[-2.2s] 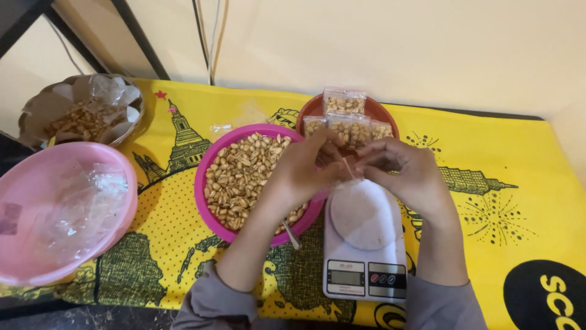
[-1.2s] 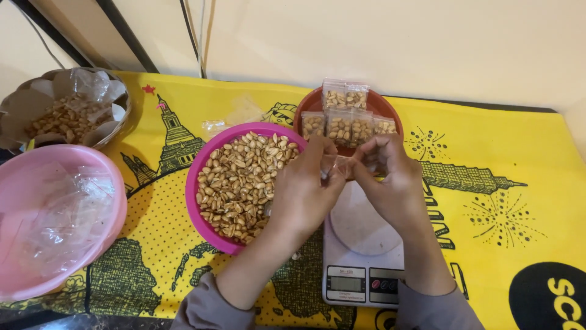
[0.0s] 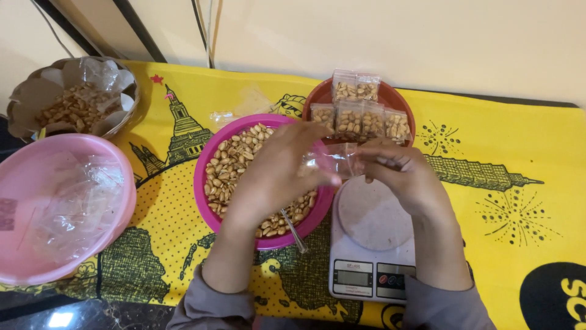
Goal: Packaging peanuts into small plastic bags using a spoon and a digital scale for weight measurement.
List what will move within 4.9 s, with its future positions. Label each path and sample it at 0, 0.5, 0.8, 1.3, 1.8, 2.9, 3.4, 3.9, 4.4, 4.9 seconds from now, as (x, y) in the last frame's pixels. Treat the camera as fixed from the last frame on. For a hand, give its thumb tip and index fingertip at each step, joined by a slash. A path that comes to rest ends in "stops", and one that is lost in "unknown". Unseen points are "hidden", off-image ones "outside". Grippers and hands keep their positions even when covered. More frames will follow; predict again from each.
small clear zip bag: (330, 161) (278, 148) (208, 116) (213, 111) (222, 114) (229, 124) (256, 142) (265, 147) (271, 162) (292, 174)
metal spoon: (290, 225) (290, 225) (278, 222) (293, 166) (292, 178) (316, 153) (308, 163) (306, 178) (330, 167) (337, 165)
left hand: (336, 182)/(329, 134) (293, 157)/(294, 129) (212, 127)/(208, 101) (224, 119)/(216, 98) (233, 128)/(225, 109) (238, 138)/(228, 114) (264, 160)/(266, 130) (268, 160)/(273, 132) (272, 176)/(282, 148) (290, 185)/(301, 158)
right hand: (365, 167)/(355, 149) (327, 192)/(318, 175) (298, 244)/(287, 234) (315, 172)/(309, 164) (306, 180)/(298, 178) (333, 149)/(324, 152) (330, 157)/(322, 165) (327, 165)/(319, 173) (362, 143)/(353, 153) (378, 148)/(362, 155)

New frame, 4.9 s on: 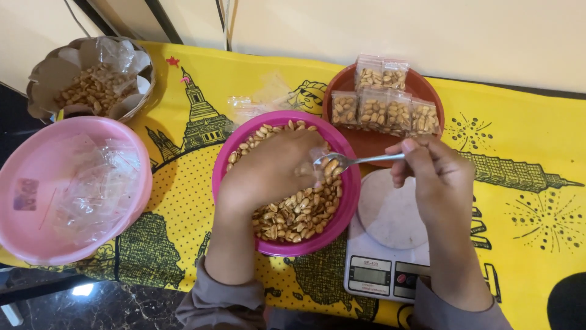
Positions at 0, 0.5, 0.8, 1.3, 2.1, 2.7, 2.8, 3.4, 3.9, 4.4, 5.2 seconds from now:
small clear zip bag: (313, 165) (325, 167) (335, 167) (340, 155) (344, 160) (346, 159) (347, 158) (348, 150) (340, 155) (339, 157) (337, 140)
metal spoon: (364, 159) (352, 174) (365, 163) (374, 151) (381, 154) (392, 153) (395, 152) (402, 149) (390, 156) (384, 159) (389, 153)
left hand: (310, 177)/(323, 148) (331, 184)/(331, 153) (332, 165)/(340, 137) (316, 163)/(331, 132) (318, 171)/(337, 134) (311, 176)/(335, 128) (310, 167)/(335, 129) (313, 164)/(327, 134) (316, 172)/(326, 148) (318, 171)/(329, 149) (318, 154)/(328, 131)
right hand: (409, 141)/(391, 147) (363, 171)/(352, 168) (395, 156)/(378, 159) (435, 151)/(414, 148) (436, 146)/(416, 149) (448, 143)/(427, 149) (451, 144)/(430, 149) (466, 139)/(445, 146) (443, 150)/(424, 154) (427, 153)/(411, 156) (440, 158)/(427, 159)

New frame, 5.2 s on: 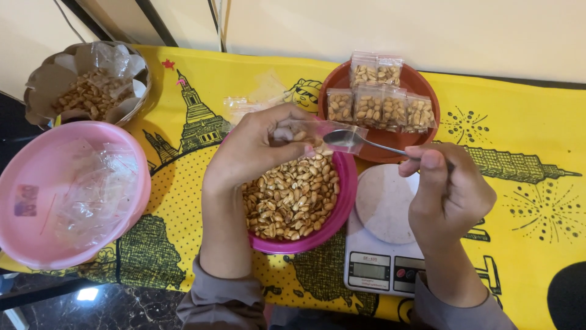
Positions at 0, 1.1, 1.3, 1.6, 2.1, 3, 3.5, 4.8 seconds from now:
small clear zip bag: (328, 136) (329, 142) (333, 144) (332, 142) (315, 138) (308, 136) (307, 136) (304, 180)
metal spoon: (379, 147) (381, 149) (380, 151) (374, 144) (361, 147) (344, 149) (362, 142) (366, 157)
left hand: (310, 150)/(319, 126) (311, 159)/(322, 129) (313, 163)/(321, 131) (316, 162)/(321, 131) (306, 145)/(311, 133) (311, 142)/(314, 133) (308, 134)/(313, 124) (319, 153)/(341, 159)
right hand: (429, 149)/(417, 151) (434, 145)/(418, 150) (432, 136)/(415, 143) (418, 145)/(409, 141) (395, 167)/(395, 150) (379, 175)/(378, 155) (401, 158)/(399, 144) (426, 142)/(408, 143)

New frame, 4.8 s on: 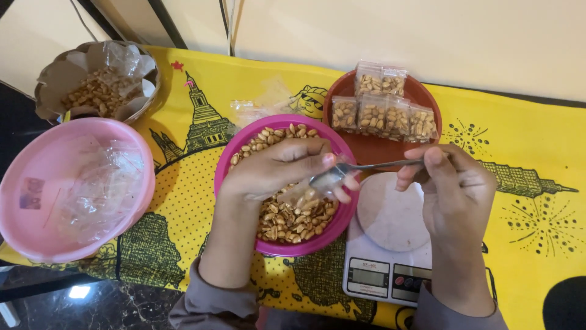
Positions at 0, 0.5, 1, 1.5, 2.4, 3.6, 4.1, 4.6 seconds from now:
small clear zip bag: (313, 186) (260, 147) (259, 148) (256, 148) (256, 148) (260, 153) (281, 178) (308, 191)
metal spoon: (375, 166) (339, 162) (317, 177) (307, 181) (307, 183) (310, 191) (367, 160) (362, 164)
left hand: (330, 161)/(350, 167) (246, 122)/(269, 116) (246, 126)/(269, 125) (244, 123)/(264, 125) (245, 124)/(263, 125) (253, 127)/(271, 130) (281, 155)/(301, 158) (309, 166)/(327, 170)
right hand: (434, 154)/(416, 153) (368, 143)/(356, 150) (343, 155)/(332, 167) (327, 167)/(316, 174) (326, 167)/(316, 176) (332, 167)/(323, 178) (414, 141)/(399, 146) (401, 144)/(384, 152)

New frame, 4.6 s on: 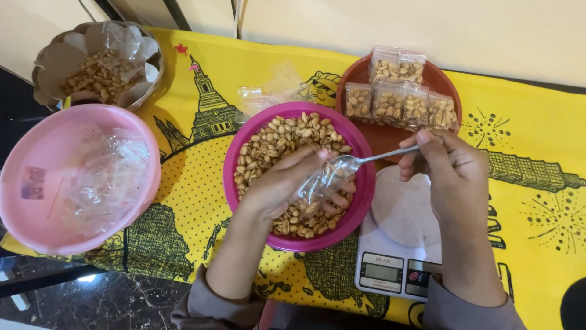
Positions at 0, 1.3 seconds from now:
metal spoon: (381, 156) (378, 173)
left hand: (324, 157)/(342, 162) (341, 184)/(356, 181)
right hand: (424, 135)/(405, 144) (414, 154)/(398, 161)

